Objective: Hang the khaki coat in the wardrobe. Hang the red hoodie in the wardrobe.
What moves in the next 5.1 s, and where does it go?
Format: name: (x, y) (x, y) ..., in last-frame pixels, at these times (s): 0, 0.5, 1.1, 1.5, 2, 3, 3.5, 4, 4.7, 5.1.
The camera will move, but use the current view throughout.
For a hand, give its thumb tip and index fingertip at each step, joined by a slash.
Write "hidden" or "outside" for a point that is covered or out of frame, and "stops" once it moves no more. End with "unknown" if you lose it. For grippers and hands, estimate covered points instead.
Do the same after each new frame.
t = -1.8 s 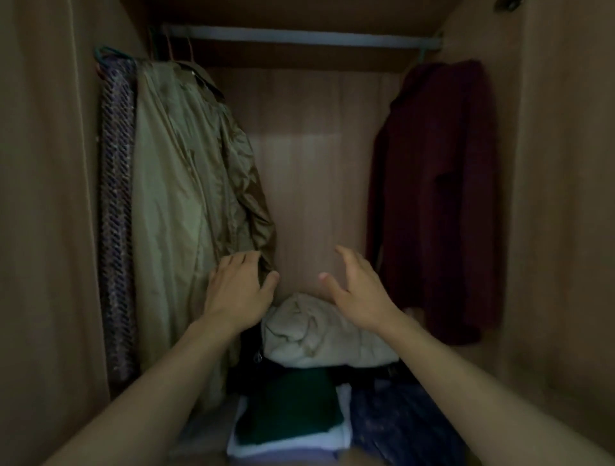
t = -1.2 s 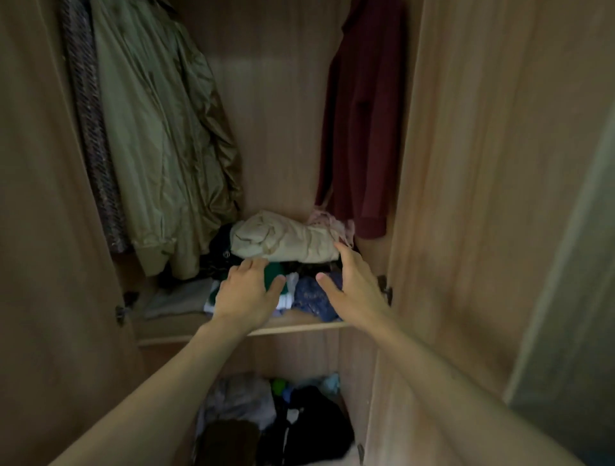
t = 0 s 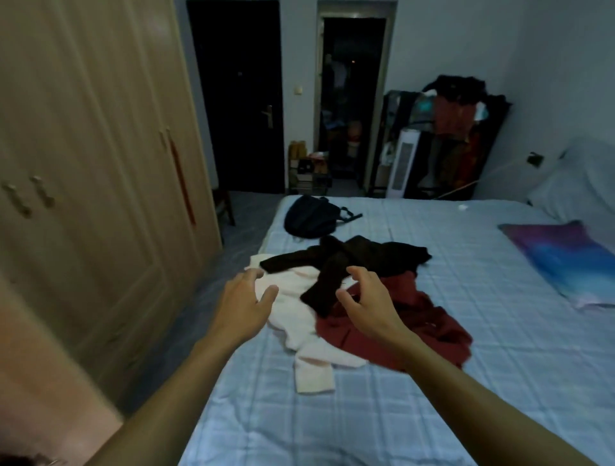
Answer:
red hoodie with black dashes: (408, 325) (408, 325) (408, 325) (384, 324) (383, 329) (400, 245) (296, 271) hidden hidden hidden
orange wire hanger: hidden (353, 304) (353, 304) (353, 304) (353, 309) (364, 206) (212, 184) outside outside hidden
left hand: (275, 286)/(263, 276) (344, 279)/(336, 273) (334, 299)/(335, 296) (331, 320)/(327, 307) (329, 318)/(322, 318) (337, 218)/(334, 215) (206, 181)/(200, 180) outside unknown
right hand: (339, 290)/(348, 269) (408, 279)/(404, 270) (384, 275)/(374, 272) (380, 293)/(365, 287) (370, 299)/(367, 297) (389, 204)/(386, 200) (236, 185)/(236, 182) outside unknown

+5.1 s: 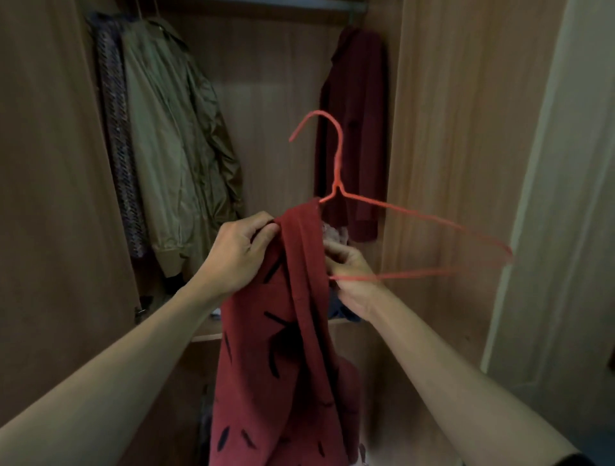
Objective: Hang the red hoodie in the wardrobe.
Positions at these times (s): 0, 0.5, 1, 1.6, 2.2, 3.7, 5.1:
red hoodie with black dashes: (283, 346) (250, 330) (242, 341) (274, 311) (296, 326) (253, 333) (279, 338)
orange wire hanger: (341, 216) (313, 168) (269, 180) (277, 231) (300, 231) (280, 229) (269, 232)
left hand: (273, 223)/(276, 238) (255, 188)/(248, 207) (216, 200)/(214, 213) (220, 234)/(225, 232) (242, 247)/(248, 243) (231, 246)/(231, 251) (227, 255)/(234, 255)
right hand: (308, 257)/(302, 246) (304, 364)/(311, 343) (323, 361)/(321, 365) (416, 236)/(410, 228) (378, 249)/(365, 253) (333, 256)/(330, 256) (303, 238)/(311, 255)

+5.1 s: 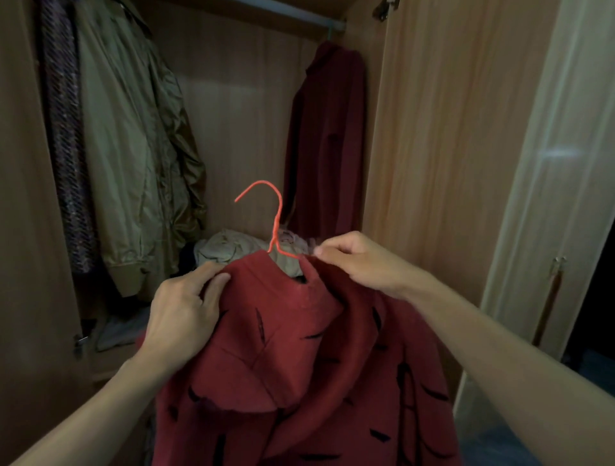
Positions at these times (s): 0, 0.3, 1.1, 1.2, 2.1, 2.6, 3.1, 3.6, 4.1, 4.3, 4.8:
red hoodie with black dashes: (293, 370) (281, 356) (259, 272) (262, 262) (269, 162) (278, 125) (312, 87) (323, 108) (329, 121) (323, 123) (320, 129)
orange wire hanger: (276, 248) (271, 230) (232, 144) (234, 143) (276, 90) (280, 52) (311, 14) (320, 42) stops
left hand: (226, 274)/(230, 273) (221, 254)/(224, 253) (203, 162)/(208, 164) (210, 162)/(213, 163) (248, 116)/(242, 105) (250, 71)/(249, 68) (285, 36)/(285, 35) (306, 67)/(307, 62) (307, 81)/(301, 70) (303, 85)/(298, 74) (299, 90)/(297, 80)
right hand: (313, 255)/(322, 274) (324, 254)/(331, 261) (277, 172)/(281, 186) (281, 169)/(282, 180) (301, 105)/(301, 108) (296, 68)/(301, 69) (324, 32)/(327, 33) (332, 60)/(335, 59) (339, 70)/(339, 63) (332, 72)/(336, 66) (325, 80)/(335, 58)

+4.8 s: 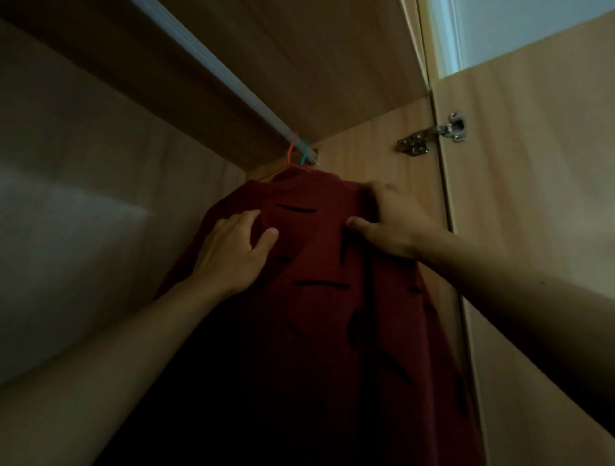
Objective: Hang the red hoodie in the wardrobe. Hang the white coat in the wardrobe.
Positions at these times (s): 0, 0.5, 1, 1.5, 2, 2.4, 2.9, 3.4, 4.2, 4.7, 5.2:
red hoodie with black dashes: (317, 317) (256, 373) stops
left hand: (274, 226)/(258, 208) (504, 269)/(444, 235) unknown
right hand: (346, 219)/(361, 185) (598, 303)/(583, 235) unknown

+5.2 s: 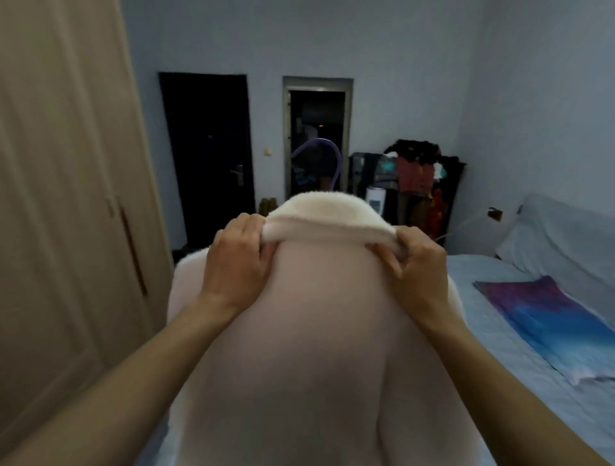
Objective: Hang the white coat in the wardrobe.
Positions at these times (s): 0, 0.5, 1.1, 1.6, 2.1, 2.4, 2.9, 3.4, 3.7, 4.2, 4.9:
white fleece coat: (322, 336) outside hidden hidden hidden hidden hidden hidden hidden hidden hidden
purple hanger: (336, 165) outside hidden hidden hidden hidden hidden hidden hidden hidden hidden
left hand: (274, 231)/(263, 238) outside unknown
right hand: (374, 240)/(383, 238) (150, 270)/(174, 240) unknown

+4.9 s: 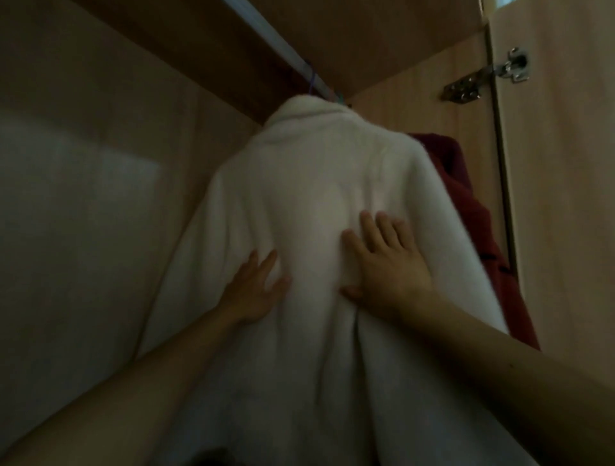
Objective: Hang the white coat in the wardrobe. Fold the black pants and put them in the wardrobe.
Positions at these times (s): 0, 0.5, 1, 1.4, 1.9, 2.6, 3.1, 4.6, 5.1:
left hand: (291, 277)/(272, 253) (410, 348)/(372, 291) unknown
right hand: (335, 283)/(344, 221) (464, 387)/(463, 309) unknown

